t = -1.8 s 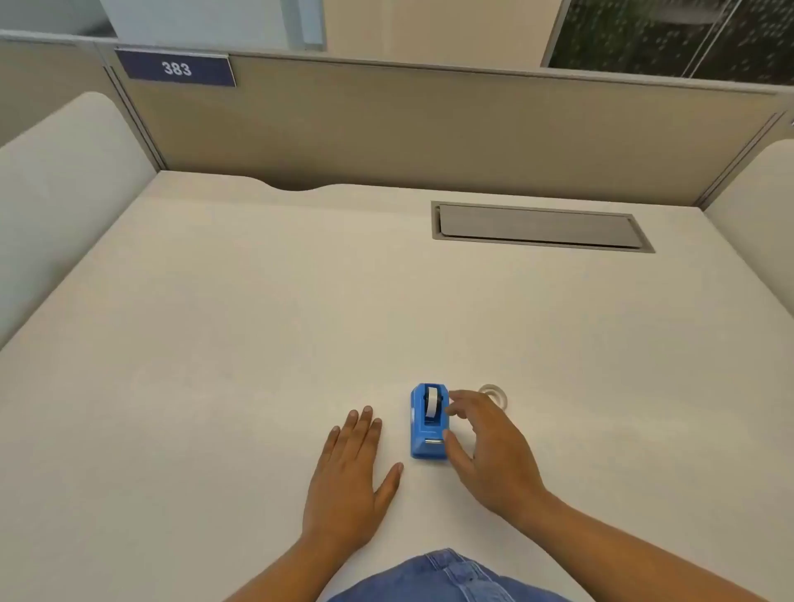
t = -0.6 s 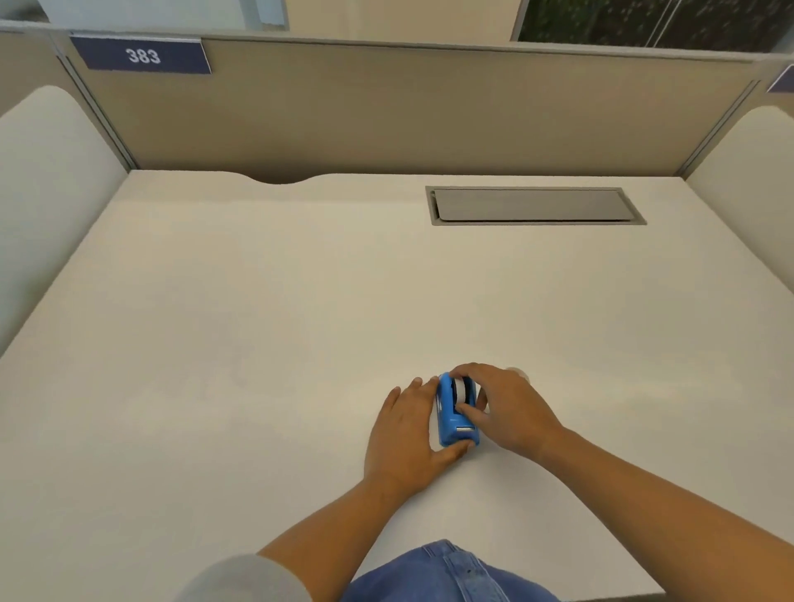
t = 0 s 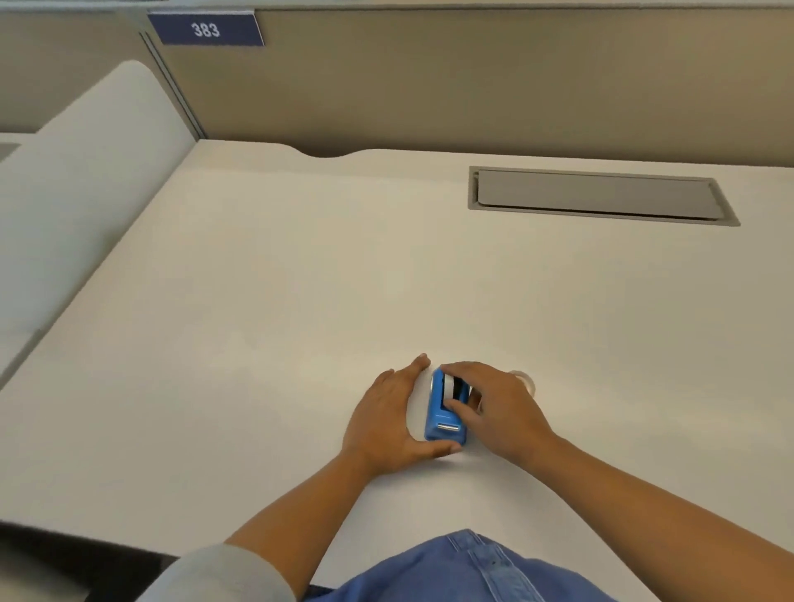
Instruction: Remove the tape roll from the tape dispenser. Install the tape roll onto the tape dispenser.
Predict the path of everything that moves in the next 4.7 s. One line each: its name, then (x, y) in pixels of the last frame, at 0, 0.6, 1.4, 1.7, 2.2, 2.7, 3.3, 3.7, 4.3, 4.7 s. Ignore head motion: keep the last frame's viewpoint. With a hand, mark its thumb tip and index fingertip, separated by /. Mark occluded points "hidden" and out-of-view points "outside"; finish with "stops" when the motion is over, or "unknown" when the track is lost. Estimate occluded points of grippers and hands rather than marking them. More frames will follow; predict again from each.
small white tape roll: (449, 389) (447, 389) (447, 384) (448, 385) (448, 382) (432, 370) (447, 407) (447, 397) (498, 396) (495, 411)
left hand: (459, 442)/(425, 355) (456, 440)/(435, 359) (457, 436)/(436, 362) (457, 433)/(437, 362) (460, 433)/(438, 363) (462, 437)/(439, 364) (460, 408)/(468, 401) (454, 409)/(462, 389) (444, 405)/(442, 378) (449, 410)/(447, 382)
right hand: (448, 400)/(443, 367) (449, 408)/(442, 374) (457, 401)/(441, 374) (453, 397)/(434, 378) (459, 402)/(441, 386) (444, 390)/(431, 376) (448, 431)/(441, 411) (458, 431)/(460, 385) (493, 423)/(492, 383) (484, 432)/(497, 400)

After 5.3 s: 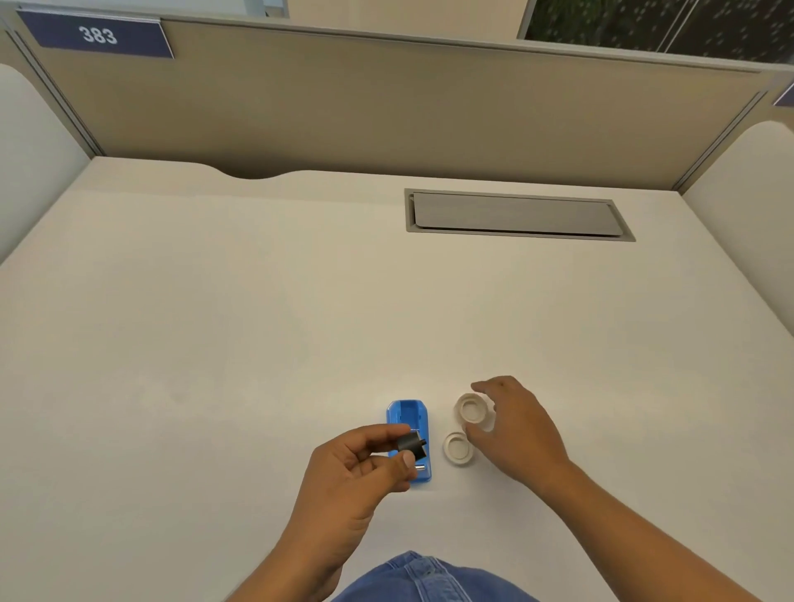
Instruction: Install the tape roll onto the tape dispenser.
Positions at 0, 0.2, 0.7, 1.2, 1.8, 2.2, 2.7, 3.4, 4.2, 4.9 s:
clear tape roll: (473, 410) (471, 409) (471, 399) (445, 434) (419, 444) (425, 442) (422, 443) (413, 427) stops
black dispenser spindle: (411, 444) (407, 443) (406, 442) (413, 439) (410, 439) (414, 436) (415, 441) (407, 426) stops
left hand: (413, 461)/(412, 432) (407, 461)/(408, 433) (407, 457)/(403, 430) (415, 453)/(409, 420) (420, 454)/(412, 424) (415, 452)/(410, 426) (406, 444)/(415, 432) (399, 421)/(408, 415) (403, 419)/(396, 407) (426, 468)/(399, 393)
right hand: (468, 423)/(473, 388) (460, 422)/(466, 385) (462, 412)/(465, 379) (448, 448)/(444, 408) (425, 459)/(425, 412) (438, 443)/(428, 420) (438, 446)/(427, 430) (425, 426)/(420, 423) (426, 422)/(421, 416) (408, 447)/(406, 398)

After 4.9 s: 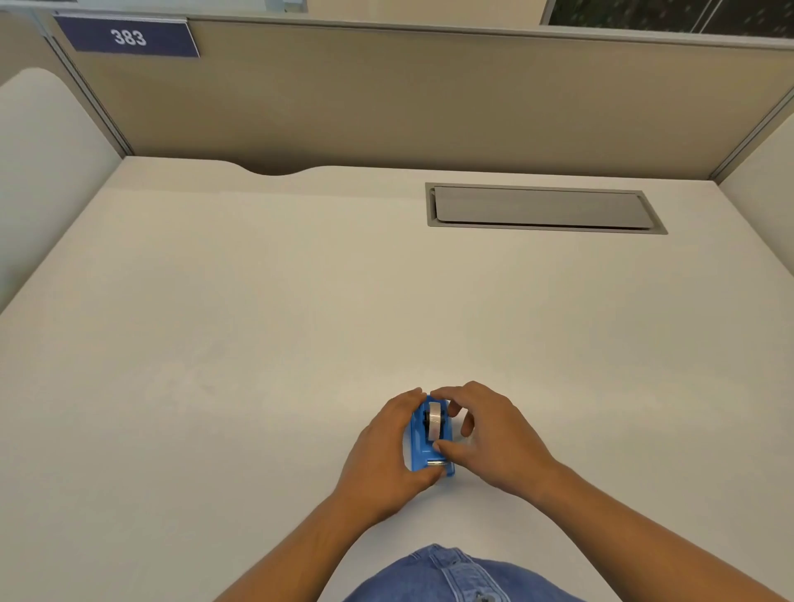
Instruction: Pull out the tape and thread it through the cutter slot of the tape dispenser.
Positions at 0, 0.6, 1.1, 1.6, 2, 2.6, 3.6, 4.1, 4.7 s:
left hand: (450, 464)/(422, 388) (448, 463)/(420, 389) (451, 464)/(420, 387) (454, 468)/(429, 390) (453, 458)/(425, 383) (440, 424)/(419, 377) (433, 420)/(427, 388) (427, 409)/(434, 383) (416, 404)/(433, 409)
right hand: (432, 442)/(430, 393) (429, 431)/(429, 390) (428, 436)/(433, 402) (428, 439)/(427, 392) (430, 432)/(435, 405) (428, 409)/(441, 397) (432, 429)/(436, 397) stops

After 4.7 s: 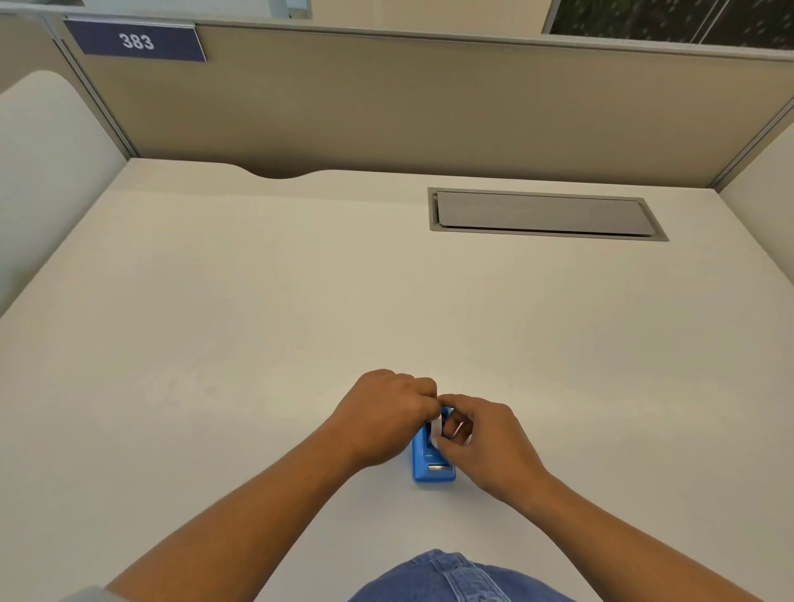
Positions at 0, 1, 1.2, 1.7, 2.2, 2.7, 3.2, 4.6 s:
blue tape dispenser: (433, 444) (433, 444) (433, 444) (433, 444) (433, 444) (431, 437) (430, 429) (434, 430)
clear tape roll: (435, 428) (435, 418) (435, 420) (435, 422) (435, 419) (437, 413) stops
left hand: (418, 408)/(434, 413) (433, 389)/(436, 392) (436, 392)/(438, 394) (438, 398)/(440, 397) (443, 496)/(429, 381) (441, 472)/(422, 371) (442, 460)/(420, 366) (450, 462)/(421, 366)
right hand: (433, 432)/(429, 403) (428, 426)/(436, 405) (442, 415)/(441, 408) (443, 408)/(442, 409) (444, 411)/(441, 416) (445, 423)/(443, 426) (445, 460)/(442, 462) (447, 493)/(451, 488)

